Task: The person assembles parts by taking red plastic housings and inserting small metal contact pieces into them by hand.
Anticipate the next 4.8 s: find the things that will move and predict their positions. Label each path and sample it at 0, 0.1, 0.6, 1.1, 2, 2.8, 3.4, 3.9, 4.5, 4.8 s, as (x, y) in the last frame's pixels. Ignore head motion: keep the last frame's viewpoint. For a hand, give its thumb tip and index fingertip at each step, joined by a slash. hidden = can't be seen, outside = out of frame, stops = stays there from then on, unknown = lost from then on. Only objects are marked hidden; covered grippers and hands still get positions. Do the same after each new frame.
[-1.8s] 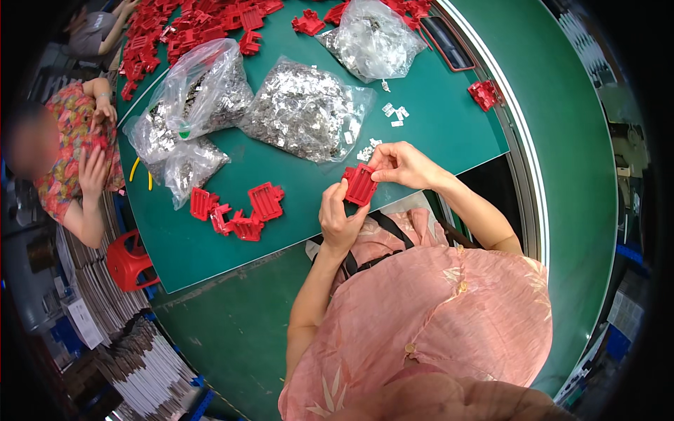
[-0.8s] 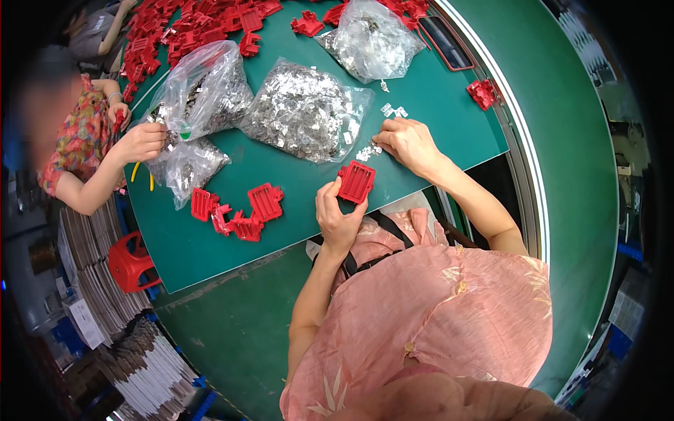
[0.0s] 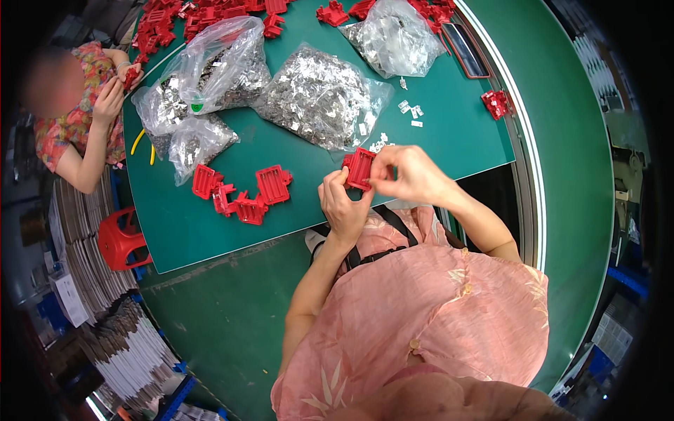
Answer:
red plastic housing: (360, 169) (357, 170) (355, 171) (359, 170) (241, 235) (192, 218) stops
red plastic housing: (250, 208) (250, 208) (250, 208) (250, 208) (212, 229) (164, 214) stops
red plastic housing: (223, 199) (223, 199) (223, 199) (223, 199) (190, 221) (152, 211) stops
red plastic housing: (205, 182) (205, 182) (205, 182) (205, 182) (181, 194) (150, 178) stops
red plastic housing: (332, 14) (332, 14) (332, 14) (332, 14) (332, 14) (332, 14) (332, 14) (332, 14) (323, 22) (351, 89)
small clear bag of metal contacts: (198, 144) (198, 144) (198, 144) (198, 144) (198, 144) (198, 144) (205, 139) (223, 138) (228, 137) (229, 137)
left hand: (366, 182)/(347, 168) (365, 183)/(347, 169) (368, 181)/(351, 171) (367, 187)/(346, 171) (258, 239)/(234, 232) (209, 221)/(179, 215) (223, 155)/(193, 136) (249, 128)/(229, 116) (271, 132)/(239, 117) (349, 133)/(303, 92)
right hand: (381, 182)/(382, 176) (373, 187)/(377, 182) (373, 191)/(377, 181) (366, 192)/(355, 183) (218, 224)/(192, 205) (184, 206)/(168, 199) (342, 82)/(326, 62) (382, 14)/(376, 3) (320, 26)/(326, 22) (366, 66)/(349, 73)

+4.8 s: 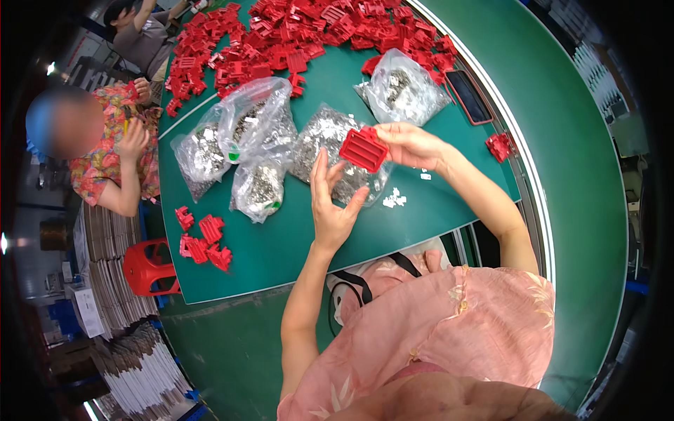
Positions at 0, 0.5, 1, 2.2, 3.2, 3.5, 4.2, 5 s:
red plastic housing: (364, 149) (375, 220) (375, 225) (380, 223) (383, 223) (384, 225) (389, 225) (390, 224)
left hand: (364, 189)/(324, 153) (385, 228)/(364, 202) (383, 236)/(366, 208) (391, 233)/(372, 207) (394, 233)/(372, 211) (396, 234)/(378, 214) stops
right hand: (377, 127)/(363, 134) (399, 222)/(390, 216) (429, 178)/(431, 174) (415, 203)/(416, 199) (396, 215)/(391, 200) (396, 212)/(390, 198) (377, 175)/(375, 169) (381, 178)/(381, 173)

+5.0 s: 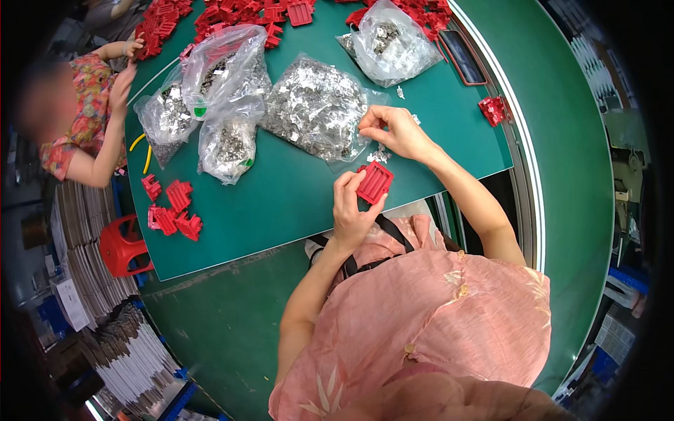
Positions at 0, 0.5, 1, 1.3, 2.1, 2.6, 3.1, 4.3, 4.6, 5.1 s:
right hand: (364, 132)/(364, 128) (395, 170)/(384, 160) (391, 180)/(381, 156) (392, 183)/(383, 161) (387, 181)/(396, 174) (387, 180)/(396, 176) (390, 163)/(390, 154) (395, 170)/(387, 164) (370, 189)/(367, 181) (365, 193)/(373, 190)

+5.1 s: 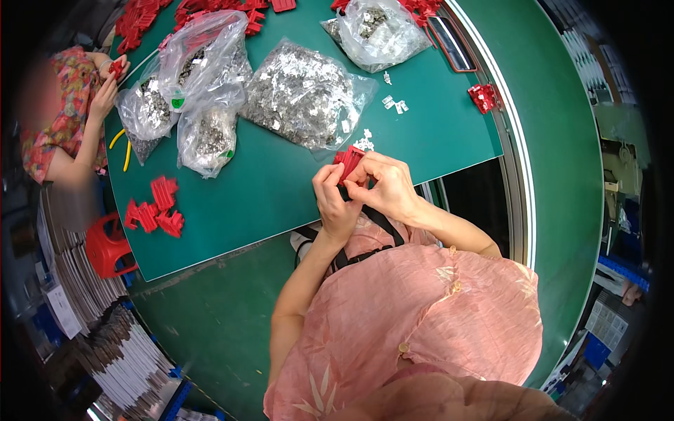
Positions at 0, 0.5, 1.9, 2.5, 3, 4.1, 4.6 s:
red plastic housing: (349, 165) (352, 165) (217, 191) stops
red plastic housing: hidden hidden (422, 14) (395, 117) (345, 175) (366, 173) (369, 174)
left hand: (362, 179)/(341, 164) (350, 181)/(332, 165) (262, 181)/(239, 168) (374, 165)/(361, 126) (362, 190)/(340, 156) (369, 189)/(356, 161) (370, 190)/(360, 164)
right hand: (351, 183)/(360, 179) (353, 197)/(346, 189) (422, 23)/(425, 18) (416, 104)/(398, 107) (400, 136)/(396, 129) (377, 161)/(377, 146) (381, 161)/(381, 148)

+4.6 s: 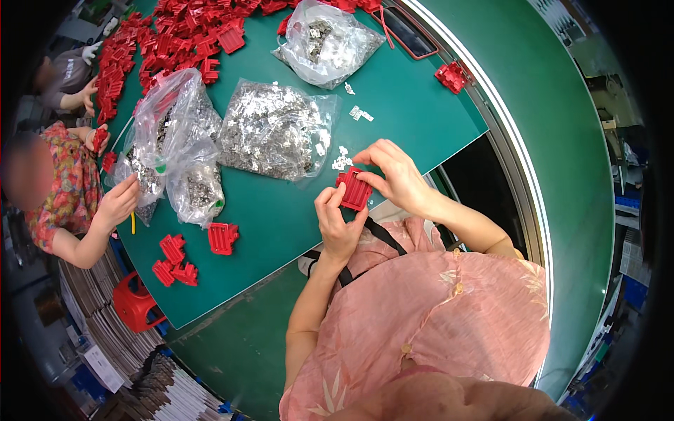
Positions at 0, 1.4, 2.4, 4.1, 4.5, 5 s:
red plastic housing: (355, 189) (351, 193) (337, 187) (347, 181) stops
left hand: (362, 204)/(343, 183) (360, 206)/(339, 187) (343, 196)/(325, 182) (358, 195)/(331, 176) (355, 194)/(333, 177) (350, 197)/(326, 182)
right hand: (362, 175)/(358, 163) (356, 166)/(352, 158) (332, 151)/(333, 146) (356, 144)/(347, 135) (349, 194)/(341, 183) (353, 209)/(332, 196)

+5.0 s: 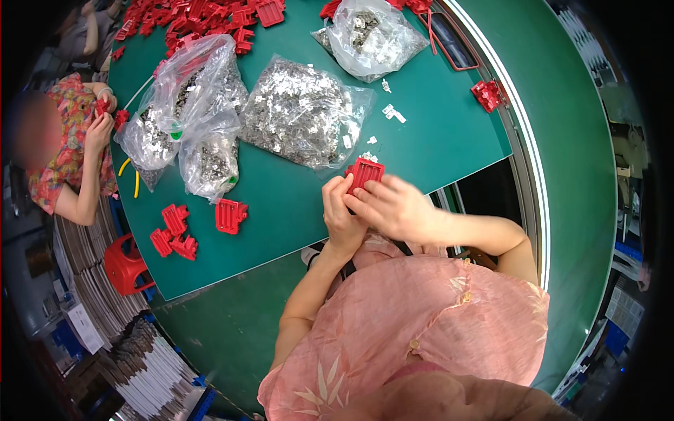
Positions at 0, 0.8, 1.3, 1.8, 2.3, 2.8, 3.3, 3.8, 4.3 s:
red plastic housing: (230, 216) (230, 216) (230, 216) (230, 216) (230, 216) (219, 231) (189, 219) (164, 206) hidden
red plastic housing: (364, 177) (364, 184) (364, 183) (365, 185) (364, 187) (264, 218) (232, 227) (198, 224) hidden
left hand: (368, 194)/(348, 175) (371, 199)/(350, 176) (370, 198)/(349, 175) (371, 201)/(356, 179) (369, 204)/(354, 180) (282, 216)/(254, 203) (238, 237)/(216, 228) (211, 232)/(183, 217) (281, 31)/(261, 18)
right hand: (371, 207)/(353, 190) (356, 131)/(354, 125) (385, 177)/(376, 158) (386, 178)/(371, 154) (378, 180)/(379, 170) (311, 285)/(286, 244) (378, 376)/(639, 261) unknown

